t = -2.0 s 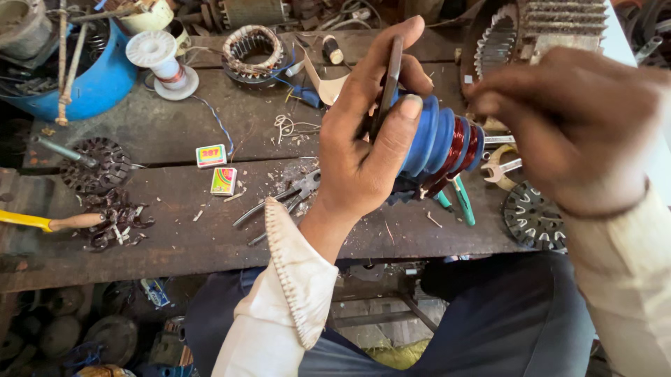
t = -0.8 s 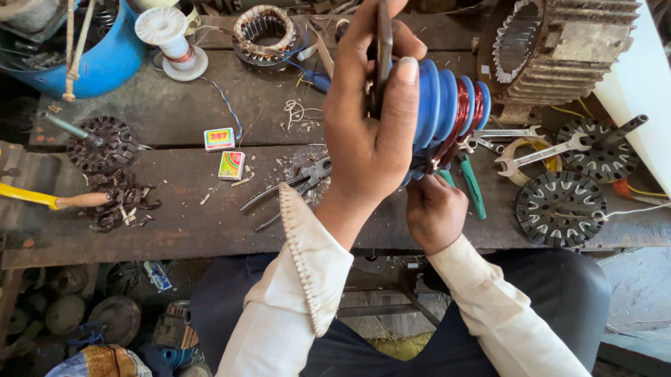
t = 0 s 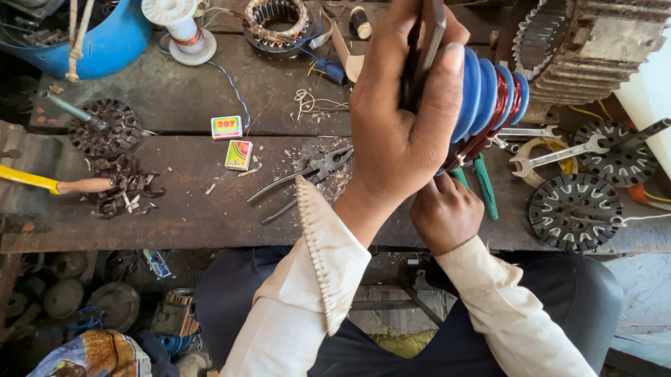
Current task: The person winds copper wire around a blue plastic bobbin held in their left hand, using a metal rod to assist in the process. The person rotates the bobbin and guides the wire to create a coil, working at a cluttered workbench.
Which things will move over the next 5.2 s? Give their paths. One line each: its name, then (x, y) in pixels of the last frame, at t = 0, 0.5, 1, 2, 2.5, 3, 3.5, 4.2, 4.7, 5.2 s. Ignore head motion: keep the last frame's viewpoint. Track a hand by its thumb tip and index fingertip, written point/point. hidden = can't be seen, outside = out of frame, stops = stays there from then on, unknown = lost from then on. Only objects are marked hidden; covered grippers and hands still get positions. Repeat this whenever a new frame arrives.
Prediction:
blue stepped bobbin with metal bar: (472, 98) (480, 116) (514, 137) (488, 130) (519, 147) (484, 123) (519, 145) (511, 136) (525, 144) (489, 128)
copper wire: (500, 105) (500, 122) (515, 149) (496, 134) (510, 153) (474, 125) (522, 148) (496, 133) (518, 150) (469, 126)
left hand: (452, 58)/(424, 12) (458, 67)/(448, 8) (496, 97)/(498, 27) (464, 89)/(455, 25) (500, 99)/(505, 34) (458, 80)/(441, 29) (503, 105)/(504, 50) (488, 94)/(479, 43) (510, 100)/(509, 48) (460, 89)/(453, 35)
right hand: (425, 183)/(421, 179) (491, 239)/(491, 228) (513, 62)/(504, 62) (462, 260)/(457, 249) (491, 74)/(480, 74) (426, 208)/(421, 212) (540, 61)/(533, 57) (445, 225)/(437, 232) (522, 63)/(514, 61) (436, 210)/(430, 215)

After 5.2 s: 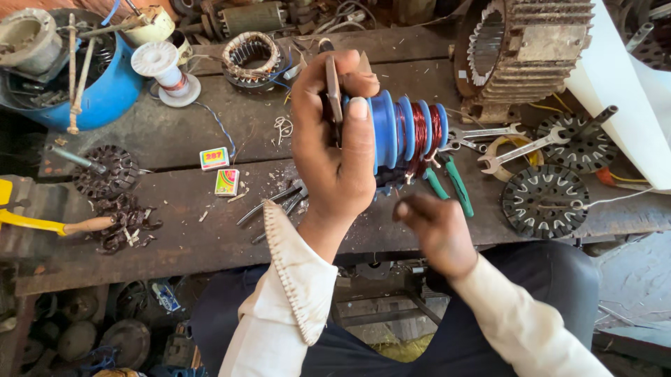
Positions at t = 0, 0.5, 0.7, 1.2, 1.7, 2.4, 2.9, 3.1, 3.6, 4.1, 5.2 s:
blue stepped bobbin with metal bar: (392, 132) (428, 142) (433, 145) (417, 142) (437, 152) (411, 141) (423, 88) (408, 79) (421, 124) (440, 143) (437, 128)
copper wire: (419, 132) (452, 147) (460, 154) (436, 140) (462, 158) (431, 138) (452, 82) (441, 73) (439, 126) (464, 154) (462, 128)
left hand: (361, 105)/(353, 65) (406, 115)/(399, 79) (413, 114)/(407, 75) (390, 109)/(382, 75) (417, 123)/(415, 81) (380, 116)/(371, 79) (404, 45)/(382, 42) (399, 35)/(386, 47) (423, 77)/(412, 60) (437, 106)/(415, 107) (424, 86)/(404, 84)
right hand: (401, 209)/(398, 214) (439, 93)/(434, 90) (410, 112)/(406, 107) (401, 231)/(400, 236) (448, 79)/(444, 75) (394, 219)/(392, 215) (400, 200)/(393, 189) (406, 202)/(403, 191) (475, 123)/(462, 114) (435, 90)/(426, 91) (445, 240)/(440, 236)

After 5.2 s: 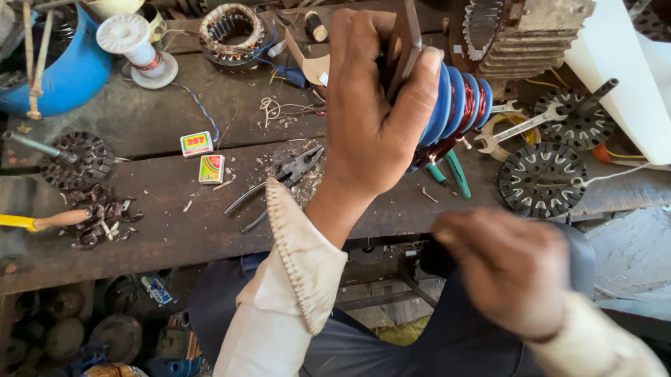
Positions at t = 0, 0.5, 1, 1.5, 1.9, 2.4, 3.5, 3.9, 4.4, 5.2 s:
blue stepped bobbin with metal bar: (446, 107) (458, 131) (432, 114) (441, 127) (453, 133) (431, 126) (444, 136) (409, 119) (442, 145) (427, 121)
copper wire: (468, 108) (479, 137) (442, 116) (458, 125) (463, 142) (434, 125) (451, 139) (424, 116) (456, 149) (441, 115)
left hand: (431, 56)/(407, 55) (449, 85)/(431, 74) (419, 68)/(400, 70) (433, 85)/(414, 84) (442, 97)/(418, 98) (418, 83)/(397, 86) (434, 98)/(411, 98) (384, 78)/(367, 91) (431, 117)/(406, 115) (402, 81)/(384, 91)
right hand: (449, 231)/(444, 226) (446, 59)/(437, 55) (394, 179)/(385, 194) (514, 120)/(508, 112) (421, 87)/(409, 84) (403, 156)/(399, 155) (385, 132)/(383, 112) (422, 225)/(421, 221) (443, 57)/(439, 53) (433, 251)/(430, 246)

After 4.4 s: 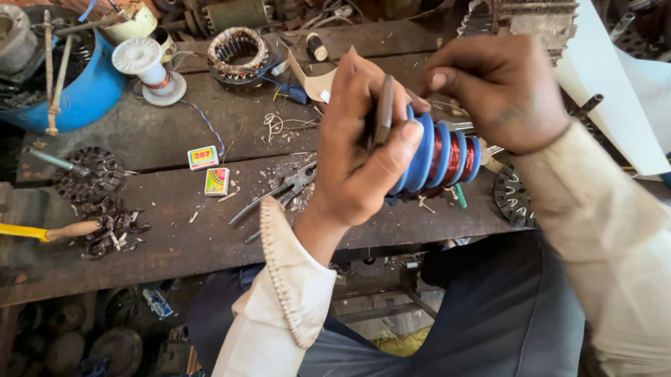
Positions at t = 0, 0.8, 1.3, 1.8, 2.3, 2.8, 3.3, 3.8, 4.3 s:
blue stepped bobbin with metal bar: (426, 155) (413, 133) (443, 157) (414, 144) (419, 130) (425, 123) (423, 145) (419, 135) (425, 129)
copper wire: (446, 159) (430, 129) (462, 167) (426, 142) (435, 125) (443, 124) (444, 148) (439, 136) (445, 128)
left hand: (415, 130)/(394, 128) (390, 99)/(375, 107) (431, 135)/(414, 133) (399, 111)/(380, 116) (391, 99)/(379, 97) (403, 85)/(392, 82) (417, 109)/(403, 91) (400, 102)/(387, 90) (403, 95)/(385, 91)
right hand: (431, 76)/(427, 73) (424, 254)/(422, 250) (443, 76)/(436, 72) (384, 162)/(382, 142) (396, 211)/(391, 207) (466, 237)/(459, 231) (430, 76)/(427, 81) (403, 168)/(405, 146) (441, 246)/(440, 237)

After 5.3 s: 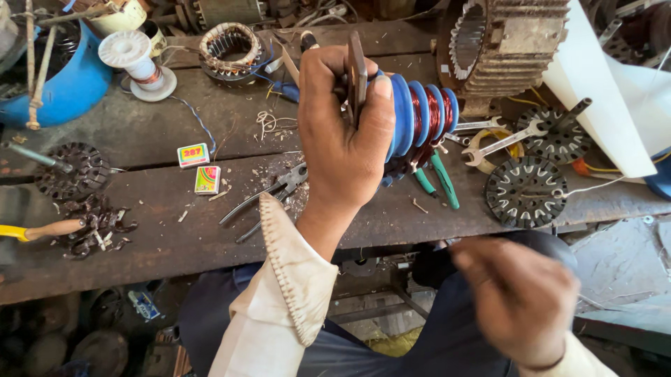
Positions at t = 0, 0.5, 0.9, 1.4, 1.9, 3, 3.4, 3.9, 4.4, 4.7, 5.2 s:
blue stepped bobbin with metal bar: (407, 119) (421, 167) (417, 179) (408, 143) (408, 176) (410, 178) (405, 165) (379, 150) (412, 161) (406, 156) (416, 179)
copper wire: (426, 117) (441, 169) (408, 173) (401, 135) (425, 176) (429, 175) (410, 160) (391, 141) (428, 162) (413, 158) (410, 171)
left hand: (385, 81)/(365, 80) (407, 138)/(394, 120) (393, 149)/(389, 134) (379, 113)/(359, 100) (392, 148)/(374, 130) (388, 144)/(373, 132) (379, 134)/(372, 117) (349, 117)/(335, 112) (392, 131)/(377, 115) (383, 130)/(373, 110) (394, 152)/(383, 135)
right hand: (458, 255)/(458, 247) (448, 107)/(456, 95) (394, 169)/(389, 154) (396, 222)/(395, 219) (429, 114)/(430, 100) (474, 178)/(472, 172) (382, 148)/(380, 141) (390, 247)/(389, 240) (422, 97)/(424, 87) (392, 151)/(387, 139) (378, 165)/(377, 154)

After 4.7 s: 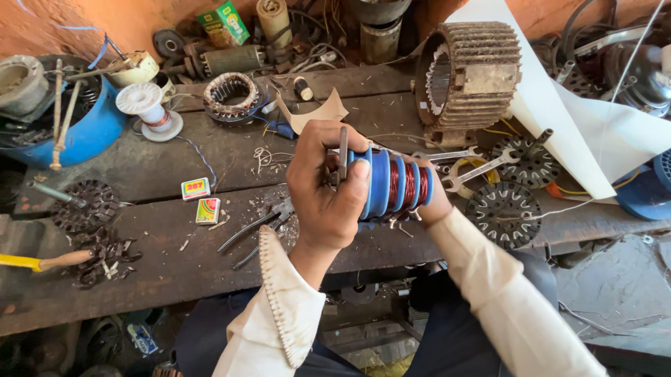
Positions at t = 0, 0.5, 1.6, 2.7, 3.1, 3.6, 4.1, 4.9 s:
blue stepped bobbin with metal bar: (384, 184) (392, 203) (376, 178) (361, 165) (397, 188) (391, 181) (390, 181) (365, 164)
copper wire: (402, 185) (401, 197) (397, 177) (383, 159) (417, 189) (407, 189) (410, 192) (383, 161)
left hand: (364, 164)/(357, 148) (372, 182)/(364, 168) (360, 158)/(352, 147) (340, 146)/(327, 141) (379, 172)/(363, 158) (378, 163)/(362, 150) (372, 159)/(366, 148) (344, 141)/(335, 137)
right hand: (383, 179)/(378, 169) (371, 192)/(370, 182) (391, 132)/(390, 130) (393, 273)/(389, 265) (408, 146)/(405, 138) (419, 147)/(400, 157) (388, 138)/(385, 136) (368, 218)/(364, 219)

